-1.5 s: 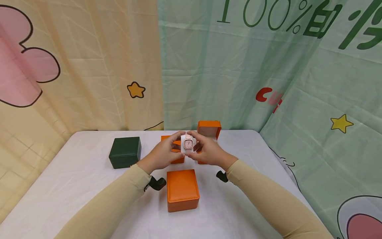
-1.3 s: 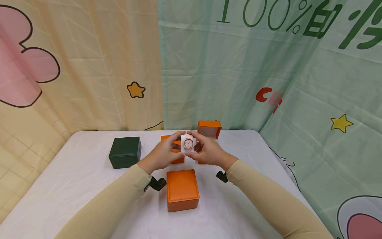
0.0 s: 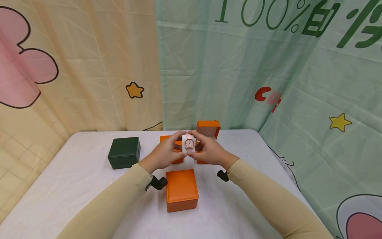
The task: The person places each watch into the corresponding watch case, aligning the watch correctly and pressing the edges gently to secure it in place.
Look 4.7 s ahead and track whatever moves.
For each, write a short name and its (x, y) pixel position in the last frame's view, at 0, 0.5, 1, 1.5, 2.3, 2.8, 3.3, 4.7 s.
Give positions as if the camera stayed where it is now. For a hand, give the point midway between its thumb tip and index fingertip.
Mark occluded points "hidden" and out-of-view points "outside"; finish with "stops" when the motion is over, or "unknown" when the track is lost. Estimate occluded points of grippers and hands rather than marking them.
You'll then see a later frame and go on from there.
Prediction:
pink wristwatch: (189, 143) (190, 142) (195, 141) (202, 140) (209, 140) (212, 141) (212, 141) (209, 145)
white watch pillow: (188, 144) (190, 143) (194, 142) (201, 141) (208, 142) (210, 143) (210, 143) (208, 149)
left hand: (186, 144) (186, 143) (192, 141) (198, 141) (204, 143) (206, 144) (207, 144) (203, 153)
right hand: (186, 143) (189, 142) (196, 141) (201, 141) (209, 141) (212, 142) (211, 142) (209, 148)

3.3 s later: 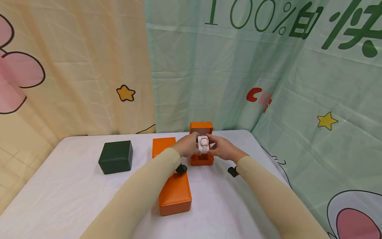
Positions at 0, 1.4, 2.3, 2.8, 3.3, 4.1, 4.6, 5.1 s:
pink wristwatch: (205, 142) (202, 147) (202, 149) stops
white watch pillow: (203, 145) (201, 150) (202, 152) stops
left hand: (200, 146) (197, 155) (195, 157) (195, 156) (197, 154) (195, 155) stops
right hand: (204, 143) (202, 149) (202, 153) stops

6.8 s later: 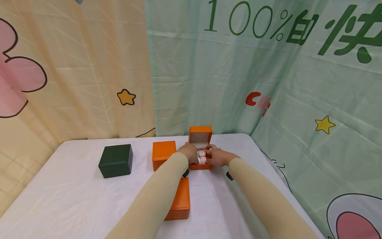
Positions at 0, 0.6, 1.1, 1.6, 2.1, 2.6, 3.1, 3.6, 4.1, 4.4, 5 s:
left hand: (194, 161) (194, 162) (194, 161) (195, 162) (196, 159) (196, 159) (194, 161) (193, 159) (192, 131) stops
right hand: (202, 157) (202, 157) (202, 157) (203, 158) (202, 158) (202, 158) (202, 158) (204, 156) (213, 134) (210, 129) (209, 128)

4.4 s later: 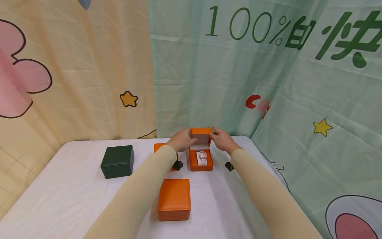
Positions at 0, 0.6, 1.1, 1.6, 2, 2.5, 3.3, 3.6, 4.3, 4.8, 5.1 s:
left hand: (193, 134) (193, 133) (192, 132) (192, 132) (192, 133) (192, 134) (193, 135) (193, 137) (194, 141) (195, 143) (195, 145)
right hand: (210, 130) (209, 129) (209, 130) (208, 130) (209, 131) (208, 131) (209, 133) (209, 134) (210, 138) (210, 141) (210, 143)

